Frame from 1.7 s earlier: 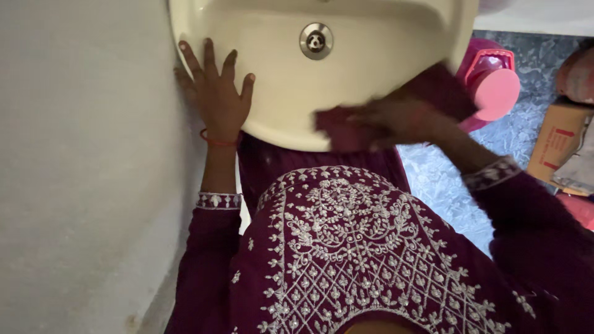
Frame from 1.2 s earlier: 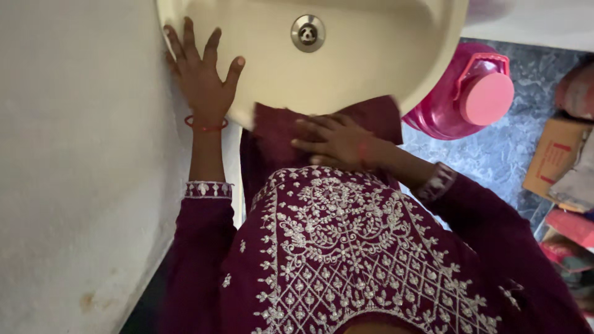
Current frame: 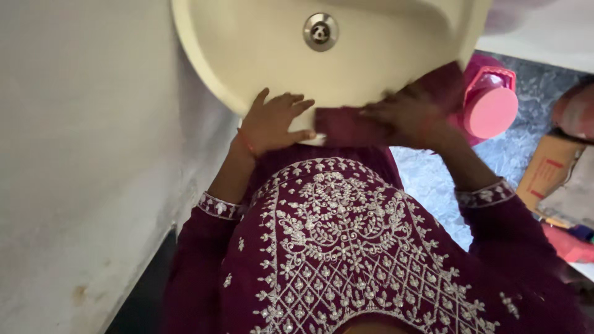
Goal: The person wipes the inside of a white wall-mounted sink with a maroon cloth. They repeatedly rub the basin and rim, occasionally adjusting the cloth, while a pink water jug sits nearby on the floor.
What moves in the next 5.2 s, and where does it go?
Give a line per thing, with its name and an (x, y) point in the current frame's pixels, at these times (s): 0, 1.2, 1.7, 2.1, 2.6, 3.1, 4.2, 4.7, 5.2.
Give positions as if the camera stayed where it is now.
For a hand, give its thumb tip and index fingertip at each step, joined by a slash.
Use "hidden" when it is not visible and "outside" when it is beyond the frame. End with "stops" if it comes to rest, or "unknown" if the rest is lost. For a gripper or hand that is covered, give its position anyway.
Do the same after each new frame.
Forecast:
maroon cloth: (394, 113) (398, 49) (396, 73) (375, 88) (351, 105) (336, 94) (199, 8) outside outside
left hand: (312, 134)/(310, 98) (363, 151)/(373, 109) (359, 149)/(364, 114) (360, 144)/(372, 101) (338, 142)/(329, 121) (300, 103)/(288, 92) (228, 30)/outside (252, 3)/outside outside
right hand: (376, 147)/(361, 110) (395, 33)/(433, 6) (397, 63)/(441, 33) unknown

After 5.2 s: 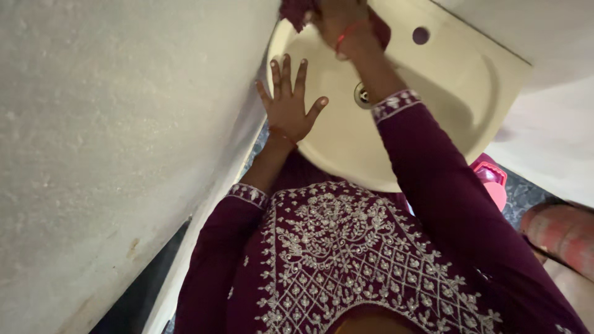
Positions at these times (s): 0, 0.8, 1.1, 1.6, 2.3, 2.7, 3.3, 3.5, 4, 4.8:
maroon cloth: (334, 19) (294, 12) outside (413, 23) (423, 33) (394, 26) (417, 30) (461, 63) outside (391, 43)
left hand: (327, 99)/(302, 61) (327, 93)/(302, 58) (327, 91)/(307, 60) (313, 108)/(307, 71) (295, 74)/(294, 40) (293, 72)/(293, 26) (296, 67)/(295, 20) (296, 67)/(295, 19) (297, 62)/(283, 7) (289, 61)/(284, 13)
right hand: (308, 14)/outside (312, 34)/(301, 14) (369, 21)/outside (383, 52)/(421, 13) (390, 45)/(409, 12) (349, 29)/outside (383, 33)/(402, 2) (432, 57)/(459, 38) (289, 17)/outside (360, 40)/(376, 9)

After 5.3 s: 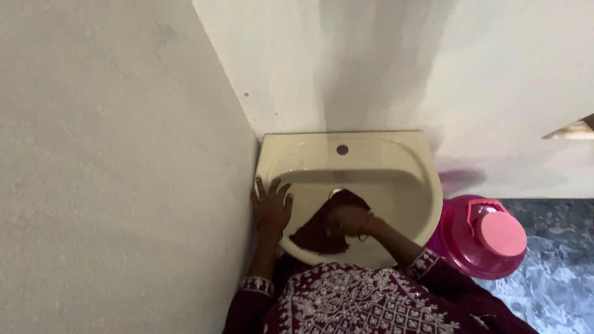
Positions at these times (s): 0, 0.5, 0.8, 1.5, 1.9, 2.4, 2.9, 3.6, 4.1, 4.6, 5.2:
maroon cloth: (329, 225) (335, 227) (321, 235) (333, 212) (330, 188) (325, 222) (337, 209) (379, 202) (328, 207) (380, 224) (326, 198)
left hand: (290, 197)/(286, 184) (330, 236)/(325, 221) (317, 234)/(313, 215) (317, 229)/(316, 194) (308, 199)/(301, 178) (304, 194)/(297, 178) (307, 196)/(298, 181) (306, 199)/(293, 175) (307, 192)/(292, 175) stops
right hand: (333, 237)/(333, 233) (340, 234)/(336, 222) (330, 253)/(330, 245) (348, 215)/(351, 206) (343, 202)/(342, 191) (314, 242)/(307, 226) (317, 230)/(312, 209) (362, 213)/(358, 206) (308, 219)/(300, 211) (345, 224)/(343, 207) (305, 209)/(303, 200)

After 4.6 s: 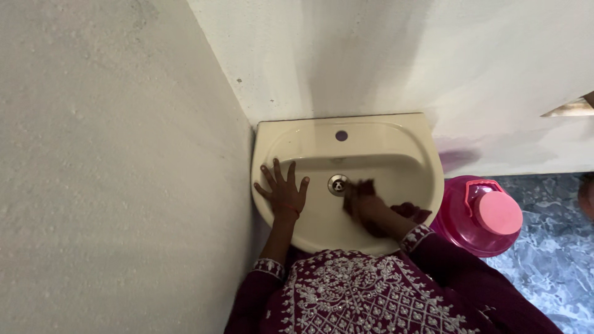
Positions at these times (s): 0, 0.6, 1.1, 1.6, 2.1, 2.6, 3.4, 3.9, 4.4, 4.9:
maroon cloth: (381, 210) (324, 185) (397, 200) (341, 224) (374, 208) (347, 206) (365, 204) (365, 204) (363, 203) (383, 207)
right hand: (345, 211)/(342, 194) (304, 197)/(301, 187) (378, 202)/(381, 196) (324, 233)/(307, 207) (358, 212)/(352, 188) (333, 214)/(329, 193) (346, 206)/(346, 192) (348, 208)/(344, 196) (347, 209)/(344, 196) (360, 215)/(358, 203)

